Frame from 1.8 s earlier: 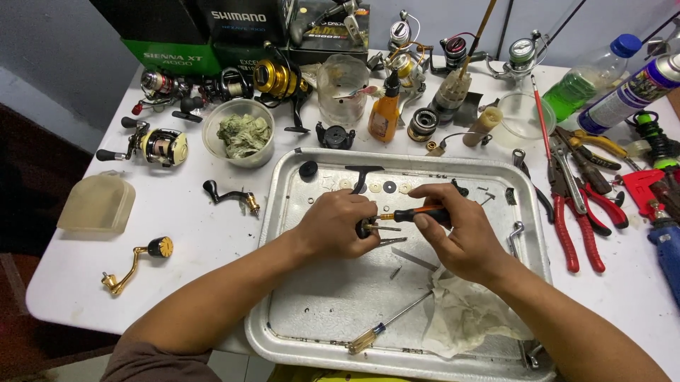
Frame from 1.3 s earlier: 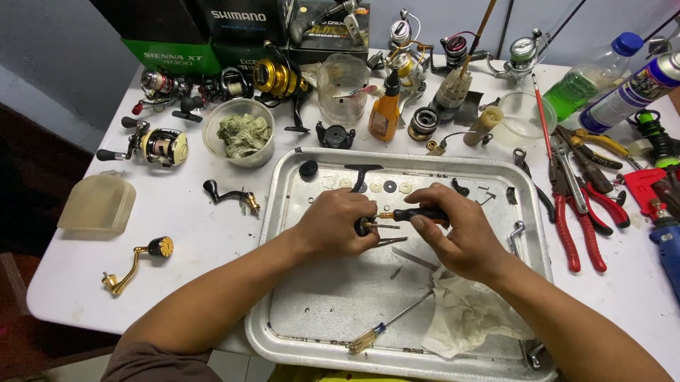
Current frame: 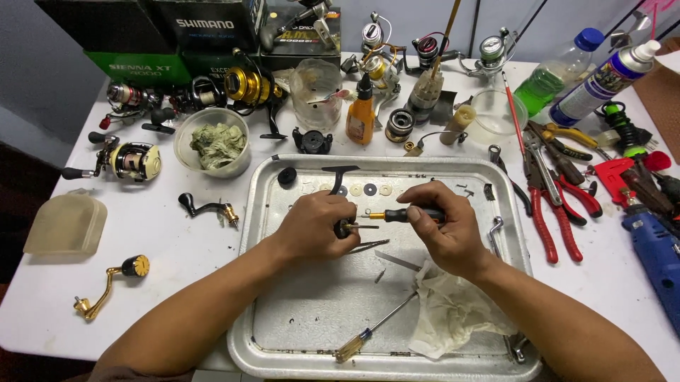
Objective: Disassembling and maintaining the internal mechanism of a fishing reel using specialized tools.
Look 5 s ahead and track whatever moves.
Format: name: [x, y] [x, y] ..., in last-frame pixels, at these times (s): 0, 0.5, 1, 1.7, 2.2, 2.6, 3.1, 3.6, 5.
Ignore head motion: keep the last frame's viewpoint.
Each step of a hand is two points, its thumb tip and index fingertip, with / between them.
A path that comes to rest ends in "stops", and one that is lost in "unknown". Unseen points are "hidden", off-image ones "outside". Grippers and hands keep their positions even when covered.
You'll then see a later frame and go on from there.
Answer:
black and orange screwdriver: [403, 215] [388, 227] stops
right hand: [412, 205]/[401, 197] [391, 220]/[385, 215] [392, 216]/[386, 215] [395, 215]/[386, 220] [403, 214]/[387, 212] [403, 214]/[386, 213] [383, 234]/[374, 221] [401, 208]/[385, 215] [397, 225]/[386, 207]

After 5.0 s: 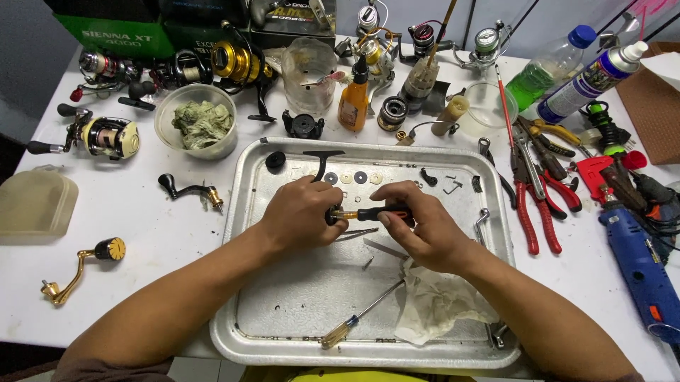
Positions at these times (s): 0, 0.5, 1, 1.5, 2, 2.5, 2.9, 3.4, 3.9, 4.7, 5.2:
black spinning reel body: [328, 207] [329, 207] [329, 208] [328, 209] [329, 209] [333, 213] [334, 214] [331, 210] [330, 208] [291, 171] [301, 180]
black and orange screwdriver: [374, 214] [375, 215] [375, 214] [376, 216] [377, 216] [379, 226] [378, 227] [381, 224] [386, 221] [375, 181] [369, 160]
left hand: [346, 222]/[337, 209] [345, 222]/[336, 210] [346, 220]/[336, 210] [346, 222]/[338, 209] [347, 223]/[339, 208] [348, 228]/[340, 215] [345, 226]/[341, 217] [344, 224]/[340, 213] [346, 218]/[339, 213] [317, 167]/[307, 173] [328, 174]/[315, 183]
right hand: [387, 213]/[376, 195] [386, 218]/[373, 193] [380, 220]/[369, 190] [383, 223]/[373, 190] [379, 223]/[369, 187] [369, 232]/[346, 224] [372, 234]/[346, 228] [375, 230]/[348, 224] [379, 225]/[349, 220] [348, 172]/[335, 158] [363, 159]/[342, 135]

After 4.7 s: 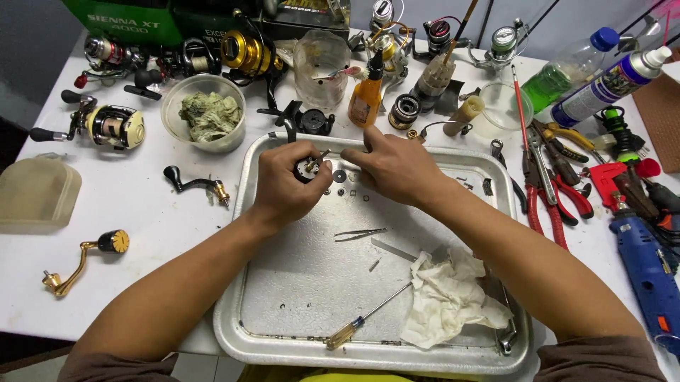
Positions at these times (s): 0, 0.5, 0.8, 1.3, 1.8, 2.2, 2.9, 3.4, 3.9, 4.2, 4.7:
black spinning reel body: [305, 167] [314, 176] [334, 194] [342, 203] [343, 201] [302, 155] [305, 158] [304, 159] [296, 154] stops
black and orange screwdriver: [390, 180] [384, 158] [399, 179] [385, 202] [382, 195] [376, 150] [367, 154] [364, 151] [362, 210] [367, 160] [355, 166]
left hand: [332, 164]/[321, 170] [343, 171]/[328, 180] [364, 201]/[349, 195] [364, 217]/[366, 177] [361, 214]/[368, 176] [327, 153]/[313, 127] [330, 159]/[317, 138] [330, 159]/[317, 140] [320, 149]/[308, 135] stops
right hand: [361, 170]/[348, 155] [378, 158]/[357, 131] [377, 183]/[367, 166] [365, 203]/[358, 194] [364, 200]/[362, 190] [368, 157]/[362, 141] [365, 162]/[359, 149] [364, 159]/[357, 146] [361, 219]/[354, 212] [364, 171]/[361, 158] [351, 176]/[341, 166]

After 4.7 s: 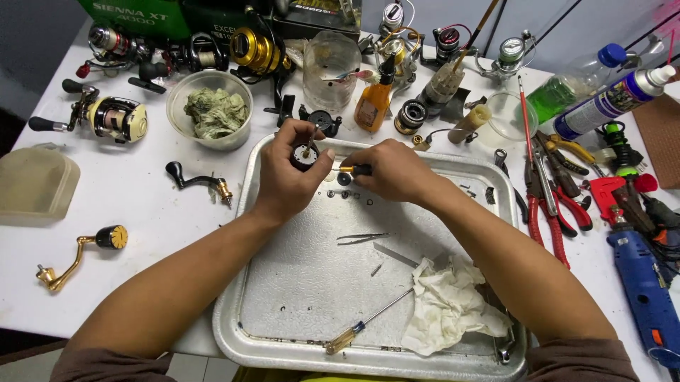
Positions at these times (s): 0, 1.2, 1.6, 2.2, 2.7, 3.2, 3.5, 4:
black spinning reel body: [303, 156] [347, 187] [347, 185] [348, 189] [350, 194] [350, 197] [353, 200] [355, 203]
black and orange screwdriver: [360, 170] [405, 184] [402, 183] [399, 186] [401, 188] [401, 193] stops
left hand: [330, 152]/[318, 139] [365, 203]/[364, 180] [361, 198]/[364, 178] [360, 200]/[365, 180] [356, 205]/[368, 186] [356, 211]/[366, 190] [359, 213]/[371, 193] [359, 215]/[373, 196]
right hand: [356, 180]/[346, 169] [401, 187]/[393, 174] [404, 185]/[396, 170] [398, 184]/[396, 179] [393, 188]/[396, 180] [384, 202]/[390, 186] [379, 208]/[389, 191] [377, 212]/[390, 201]

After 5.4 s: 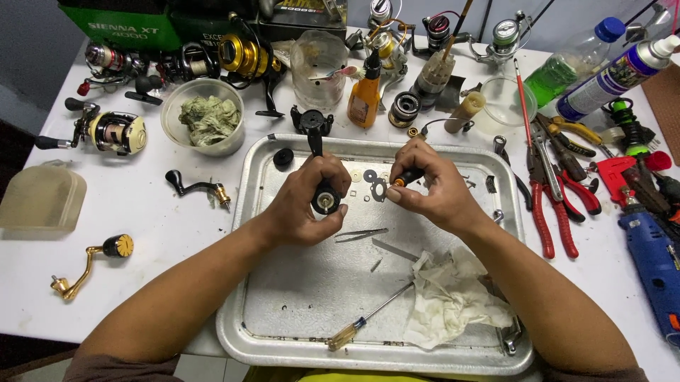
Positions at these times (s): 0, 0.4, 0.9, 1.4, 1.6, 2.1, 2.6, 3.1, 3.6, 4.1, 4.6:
black spinning reel body: [324, 196] [320, 200] [318, 183] [323, 180] [324, 181] [324, 177] [331, 192] [333, 199] [331, 191] [340, 192] [355, 205]
black and orange screwdriver: [407, 177] [403, 190] [409, 180] [409, 187] [409, 187] [410, 187] [413, 179] [414, 178] [399, 191] [407, 175] [396, 206]
flat metal retaining ring: [379, 190] [373, 204] [356, 185] [363, 194] [365, 195] [389, 195] stops
left hand: [346, 204]/[340, 190] [361, 205]/[365, 198] [353, 180]/[344, 186] [357, 189]/[353, 192] [357, 190]/[357, 190] [355, 193]/[350, 146] [352, 204]/[357, 153] [354, 210]/[361, 167] [355, 206]/[356, 164] [362, 215]/[356, 162] [369, 226]/[363, 143]
right hand: [390, 193]/[393, 180] [377, 202]/[383, 202] [379, 197]/[380, 182] [374, 194]/[373, 191] [376, 196]/[375, 193] [399, 204]/[403, 196] [396, 190]/[403, 182] [387, 183]/[394, 178] [386, 202]/[389, 191] [387, 178]/[385, 181] [360, 221]/[355, 189]

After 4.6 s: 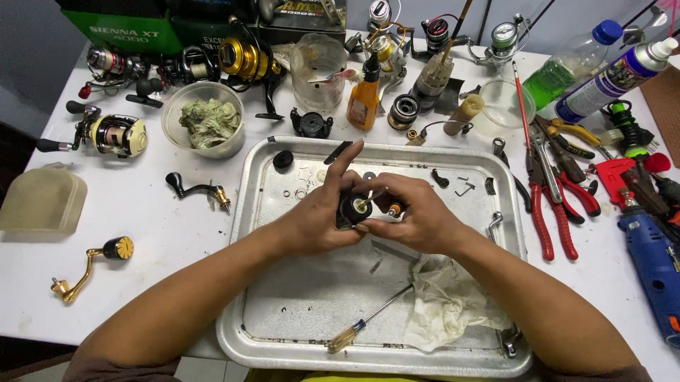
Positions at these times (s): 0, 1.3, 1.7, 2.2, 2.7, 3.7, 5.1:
black spinning reel body: [354, 207] [341, 198] [339, 197] [339, 201] [326, 183] [325, 181] [358, 204]
black and orange screwdriver: [395, 208] [406, 204] [403, 208] [403, 209] [426, 160] [420, 125] [403, 209]
black ring-shaped reel collar: [356, 208] [376, 194] [374, 198] [373, 204] [397, 154] [377, 135] [377, 135]
left hand: [368, 228]/[362, 145] [369, 212]/[379, 169] [367, 212]/[374, 178] [365, 213]/[375, 184] [351, 197]/[351, 151] [349, 196]/[347, 155] [370, 231]/[378, 159]
right hand: [359, 222]/[354, 191] [384, 170]/[386, 205] [382, 174]/[383, 211] [379, 185]/[374, 208] [392, 172]/[396, 140] [396, 133]/[398, 113] [365, 204]/[354, 184]

